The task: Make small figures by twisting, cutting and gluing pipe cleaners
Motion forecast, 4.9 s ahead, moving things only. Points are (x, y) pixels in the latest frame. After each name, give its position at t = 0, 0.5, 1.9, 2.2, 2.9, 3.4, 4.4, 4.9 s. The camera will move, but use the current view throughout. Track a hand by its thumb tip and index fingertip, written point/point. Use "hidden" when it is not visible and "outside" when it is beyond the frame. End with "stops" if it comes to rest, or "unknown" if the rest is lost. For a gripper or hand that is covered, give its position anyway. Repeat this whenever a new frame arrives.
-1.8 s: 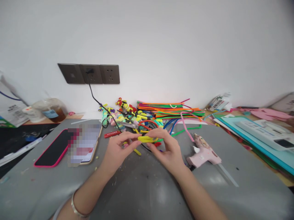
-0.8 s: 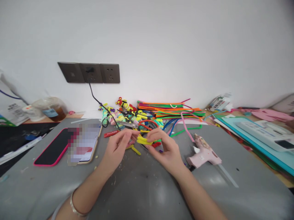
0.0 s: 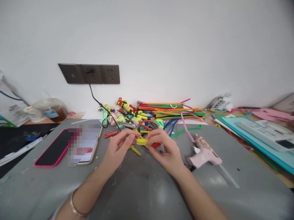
pink hot glue gun: (205, 154) (205, 154) (205, 154) (205, 154) (205, 154) (207, 154) (194, 141) (186, 156)
left hand: (134, 133)/(139, 137) (137, 137)/(140, 144) (140, 142)/(138, 141) (140, 142)/(138, 140) (137, 141)/(135, 140) (138, 142)/(135, 140) stops
right hand: (147, 143)/(148, 146) (146, 145)/(146, 146) (145, 143)/(148, 142) (145, 144)/(148, 143) (156, 138)/(157, 128) (196, 159)/(191, 157) (189, 167)/(195, 165) (184, 177)/(176, 178)

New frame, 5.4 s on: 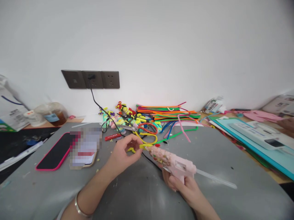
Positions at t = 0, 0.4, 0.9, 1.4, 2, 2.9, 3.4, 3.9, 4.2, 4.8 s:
pink hot glue gun: (175, 164) (175, 165) (175, 165) (176, 164) (178, 163) (217, 154) (206, 150) stops
folded yellow pipe cleaner bundle: (145, 146) (146, 146) (146, 146) (145, 145) (144, 144) (141, 140) (135, 132) (131, 130) stops
short yellow pipe cleaner piece: (138, 154) (138, 154) (138, 154) (138, 154) (138, 154) (138, 154) (138, 154) (138, 154) (136, 153) (142, 139)
left hand: (141, 149)/(141, 147) (143, 150)/(143, 148) (142, 149)/(142, 148) (141, 148)/(140, 146) (139, 146)/(138, 145) (137, 142)/(135, 140) (133, 135)/(129, 134) (130, 134)/(126, 132) stops
right hand: (170, 176)/(161, 171) (169, 177)/(162, 174) (170, 175)/(161, 170) (169, 174)/(163, 173) (170, 173)/(166, 175) (211, 154)/(195, 148) (205, 144)/(196, 140) (215, 181)/(212, 170) (141, 151)/(140, 155) (144, 139)/(145, 141)

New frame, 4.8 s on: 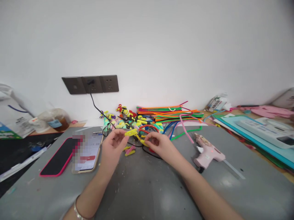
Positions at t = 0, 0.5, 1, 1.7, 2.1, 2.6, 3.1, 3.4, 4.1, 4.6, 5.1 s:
folded yellow pipe cleaner bundle: (131, 133) (137, 137) (138, 138) (142, 142) (141, 142) (140, 143) (140, 143) (140, 143) (139, 140) (141, 139) (142, 141)
short yellow pipe cleaner piece: (143, 142) (157, 130) (160, 125) (147, 144) (144, 144) hidden hidden hidden hidden hidden hidden
left hand: (129, 137)/(125, 134) (135, 140)/(132, 139) (136, 141)/(132, 140) (140, 145)/(136, 144) (140, 144)/(137, 143) (140, 144)/(137, 143) (139, 144)/(136, 143) (140, 144)/(136, 144) (137, 141)/(133, 140) (138, 142)/(134, 141) (139, 142)/(136, 142)
right hand: (145, 142)/(146, 144) (156, 129)/(156, 133) (158, 127)/(158, 124) (144, 138)/(146, 141) (143, 139)/(145, 142) (144, 141)/(145, 143) (143, 141)/(145, 144) (143, 141)/(144, 144) (155, 127)/(149, 128) (154, 129)/(147, 128) (145, 139)/(146, 137)

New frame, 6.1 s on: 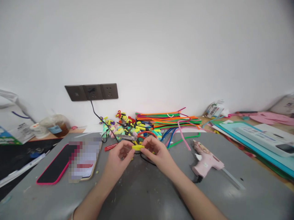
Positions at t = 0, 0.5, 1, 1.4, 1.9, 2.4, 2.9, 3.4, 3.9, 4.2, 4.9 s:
folded yellow pipe cleaner bundle: (138, 147) (138, 148) (138, 148) (137, 148) (137, 147) (137, 149) (137, 149) (137, 150) (137, 148) (137, 148) (126, 138)
left hand: (136, 150)/(133, 148) (137, 152)/(132, 151) (137, 152)/(132, 150) (136, 151)/(132, 150) (136, 151)/(131, 150) (137, 151)/(132, 150) (137, 151)/(132, 151) (137, 153)/(132, 151) (136, 150)/(131, 148) (136, 150)/(133, 149) (123, 141)/(121, 139)
right hand: (139, 148)/(144, 148) (140, 148)/(142, 146) (140, 148)/(141, 147) (140, 150)/(140, 143) (142, 148)/(142, 147) (143, 149)/(142, 149) (143, 149)/(143, 149) (141, 150)/(142, 150) (141, 148)/(143, 148) (142, 147)/(143, 147) (136, 162)/(127, 156)

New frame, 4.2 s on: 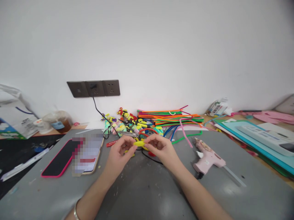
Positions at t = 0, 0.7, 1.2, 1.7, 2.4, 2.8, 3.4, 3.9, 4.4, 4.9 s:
pink hot glue gun: (209, 156) (209, 156) (209, 156) (209, 156) (209, 156) (209, 156) (212, 152) (215, 148) (192, 151) (169, 146)
folded yellow pipe cleaner bundle: (139, 144) (128, 134) (130, 136) (137, 142) (132, 138) (134, 139) (139, 143) (139, 144) (141, 146) (146, 152)
short pink pipe cleaner piece: hidden (129, 153) (136, 147) (138, 149) (140, 154) stops
left hand: (138, 146)/(135, 145) (125, 137)/(123, 135) (127, 139)/(125, 137) (135, 142)/(132, 142) (130, 139)/(127, 139) (133, 141)/(130, 140) (138, 146)/(134, 144) (138, 147)/(135, 146) (139, 149)/(136, 146) (144, 154)/(142, 150)
right hand: (144, 143)/(145, 143) (137, 158)/(129, 151) (142, 148)/(140, 149) (146, 140)/(146, 141) (169, 127)/(168, 141) (208, 162)/(205, 163) unknown

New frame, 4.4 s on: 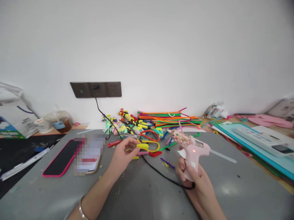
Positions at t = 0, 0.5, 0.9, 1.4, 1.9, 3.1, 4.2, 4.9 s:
pink hot glue gun: (192, 150) (172, 145) (168, 145) (175, 146) (165, 154) (164, 154) (215, 156) (209, 160)
folded yellow pipe cleaner bundle: (143, 146) (147, 152) (152, 157) (144, 147) (138, 142) (138, 142) (137, 139) (132, 136)
left hand: (141, 148)/(137, 146) (146, 154)/(144, 150) (153, 163)/(149, 154) (144, 149)/(140, 148) (139, 145)/(136, 144) (136, 144)/(135, 143) (135, 141)/(132, 139) (132, 138)/(128, 136)
right hand: (189, 163)/(185, 164) (163, 156)/(160, 151) (156, 156)/(156, 147) (164, 154)/(161, 153) (162, 163)/(157, 173) (161, 162)/(156, 169) (200, 151)/(200, 153) (178, 191)/(182, 164)

